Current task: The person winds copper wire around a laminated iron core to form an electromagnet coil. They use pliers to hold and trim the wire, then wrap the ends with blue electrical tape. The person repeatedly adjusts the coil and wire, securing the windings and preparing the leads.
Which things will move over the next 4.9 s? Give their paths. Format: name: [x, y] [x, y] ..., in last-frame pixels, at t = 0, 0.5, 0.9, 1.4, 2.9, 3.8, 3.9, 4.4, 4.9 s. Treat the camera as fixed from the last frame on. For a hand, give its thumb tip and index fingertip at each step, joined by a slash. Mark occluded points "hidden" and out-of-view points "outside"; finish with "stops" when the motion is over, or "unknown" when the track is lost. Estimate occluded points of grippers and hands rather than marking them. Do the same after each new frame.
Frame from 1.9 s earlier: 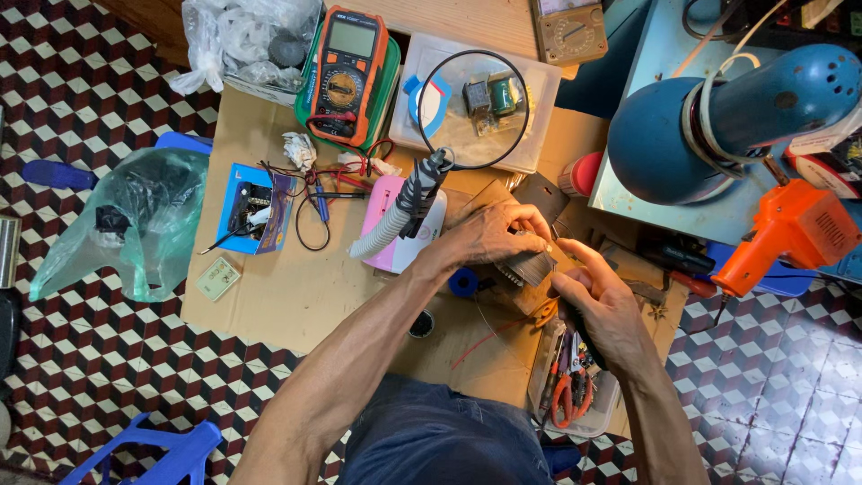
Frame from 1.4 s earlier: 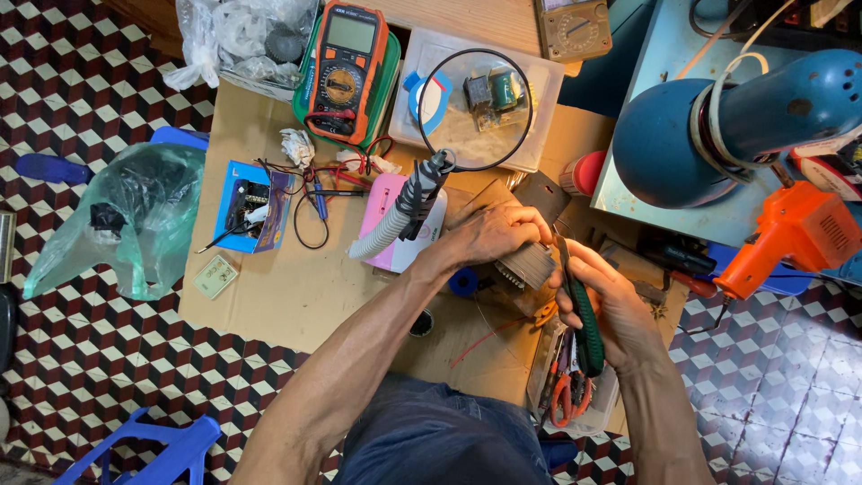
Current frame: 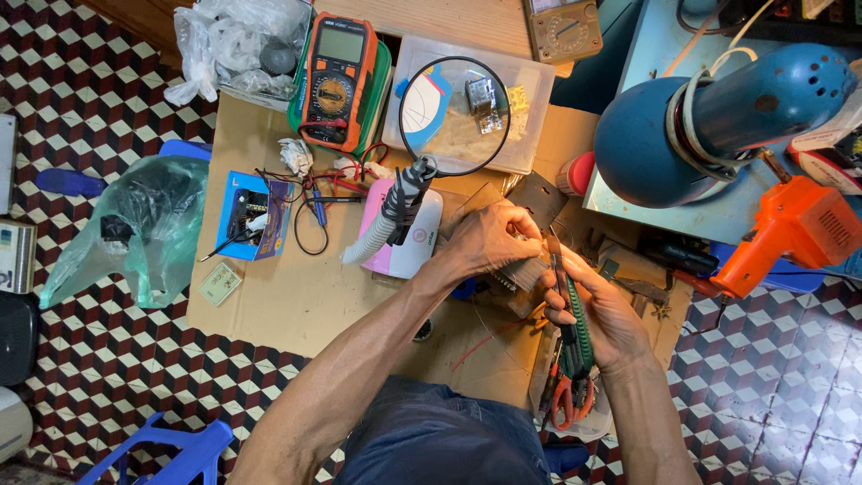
green utility knife: [572, 317] [571, 314] [565, 317] [568, 315] [564, 311] [573, 298] stops
right hand: [572, 264]/[548, 241] [571, 260]/[549, 238] [557, 267]/[544, 240] [560, 263]/[542, 238] [558, 253]/[536, 232] [554, 235]/[549, 239] [553, 232]/[548, 238] stops

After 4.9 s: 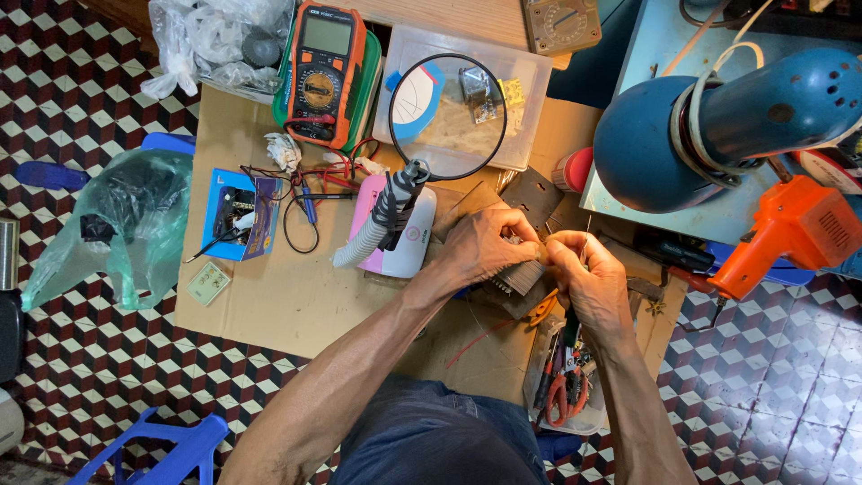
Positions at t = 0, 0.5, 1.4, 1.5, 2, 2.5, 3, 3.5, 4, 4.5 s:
green utility knife: [572, 310] [547, 326] [574, 317] [569, 322] [570, 318] [573, 323] [578, 328] [570, 329] [577, 330] [616, 330]
right hand: [556, 243]/[548, 244] [542, 262]/[534, 240] [566, 249]/[552, 231] [564, 256]/[551, 233] [559, 256]/[541, 239] [557, 263]/[543, 239] [565, 266]/[551, 239] [567, 260]/[547, 242] [567, 266]/[552, 243] [626, 267]/[602, 248]

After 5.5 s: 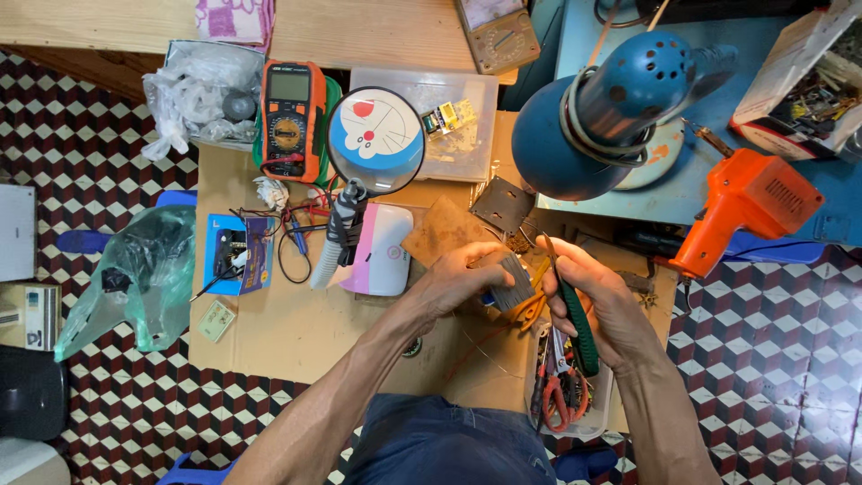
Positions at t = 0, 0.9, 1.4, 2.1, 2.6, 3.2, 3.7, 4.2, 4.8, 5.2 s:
small transformer with laminated iron core: [508, 282] [516, 299] [506, 312] [504, 297] [495, 296] [490, 297] [490, 292] [492, 272] [488, 254] [487, 253]
green utility knife: [574, 313] [592, 323] [616, 310] [601, 316] [598, 314] [597, 312] [594, 309] [599, 287] [590, 278] [580, 278]
left hand: [504, 279]/[507, 264] [520, 300]/[532, 273] [505, 314]/[518, 286] [484, 278]/[513, 278] [477, 274]/[508, 276] [471, 271]/[508, 280] [472, 264]/[507, 275] [474, 244]/[508, 256] [473, 227]/[514, 246] [472, 225]/[512, 245]
right hand: [565, 261]/[540, 240] [560, 279]/[538, 269] [579, 264]/[557, 259] [572, 273]/[531, 265] [564, 270]/[527, 261] [560, 269]/[523, 260] [553, 268]/[519, 261] [557, 243]/[524, 243] [561, 233]/[531, 222] [543, 234]/[514, 231]

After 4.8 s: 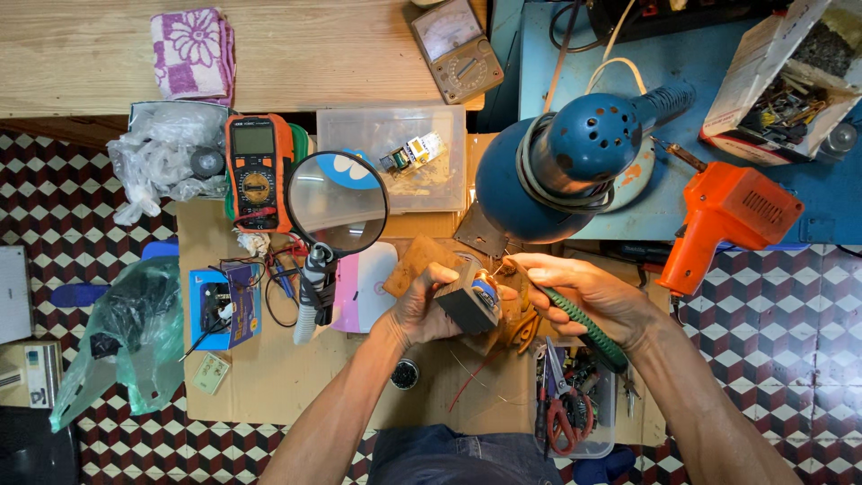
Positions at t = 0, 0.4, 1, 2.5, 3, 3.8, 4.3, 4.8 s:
green utility knife: [574, 317] [563, 318] [563, 309] [562, 297] [582, 337] [540, 392] [540, 374] [537, 370]
left hand: [449, 271]/[495, 283] [449, 269]/[493, 281] [447, 267]/[491, 277] [436, 265]/[481, 266] [448, 289]/[489, 280] [455, 334]/[465, 272] [479, 314]/[462, 301] [470, 308]/[458, 299]
right hand: [539, 272]/[509, 259] [520, 276]/[492, 271] [522, 268]/[495, 269] [522, 253]/[497, 255] [565, 277]/[534, 270] [538, 340]/[511, 325] [538, 320]/[517, 301] [533, 315]/[514, 296]

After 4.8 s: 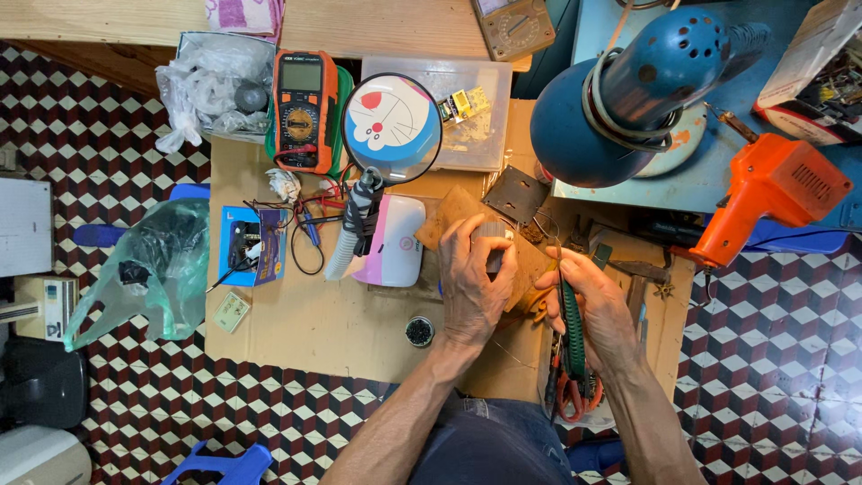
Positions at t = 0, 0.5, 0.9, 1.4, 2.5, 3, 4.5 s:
green utility knife: [570, 318] [575, 327] [576, 333] [570, 350] [538, 321] [535, 349] [532, 351]
left hand: [510, 251]/[500, 240] [513, 264]/[475, 208] [497, 282]/[511, 222] [492, 294]/[477, 270] [488, 281]/[481, 279] [487, 278]/[485, 275] [488, 279]/[487, 275]
right hand: [572, 263]/[552, 247] [577, 273]/[556, 257] [577, 280]/[558, 261] [566, 298]/[552, 278] [507, 265]/[507, 272] [523, 294]/[518, 272] [510, 303]/[511, 270]

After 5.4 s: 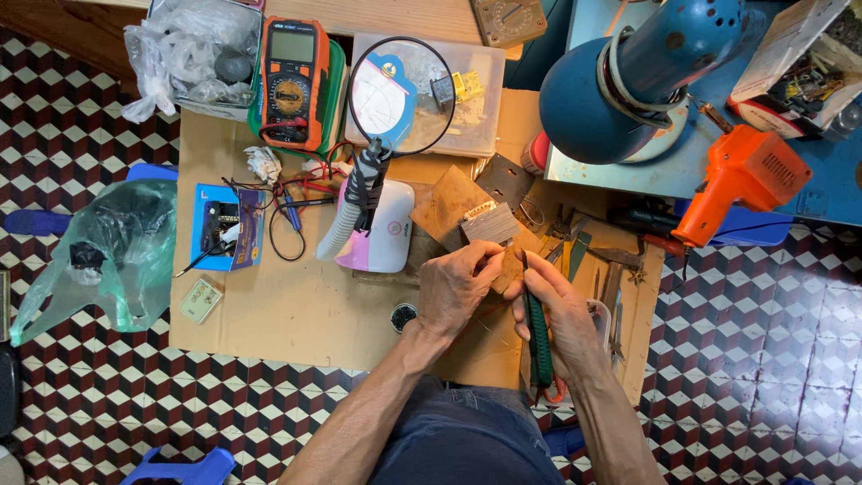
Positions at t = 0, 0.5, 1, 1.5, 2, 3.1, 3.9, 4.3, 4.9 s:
small transformer with laminated iron core: [489, 225] [489, 225] [490, 227] [484, 235] [495, 231] [525, 227] [507, 237] stops
green utility knife: [536, 327] [561, 328] [549, 242] [541, 321] [549, 350] [578, 287] [552, 294] [550, 296] [551, 289]
left hand: [498, 255]/[496, 251] [486, 267]/[469, 234] [513, 284]/[462, 236] [499, 262]/[458, 207] [509, 249]/[483, 197] [551, 254]/[522, 185] [521, 256]/[505, 197] [516, 257]/[510, 205] [515, 226]/[509, 225]
right hand: [533, 275]/[521, 253] [573, 277]/[552, 256] [516, 219]/[512, 200] [534, 264]/[523, 247] [565, 317]/[534, 301] [573, 231]/[543, 219] [545, 241]/[520, 225] [544, 245]/[522, 227] [543, 237]/[521, 221]

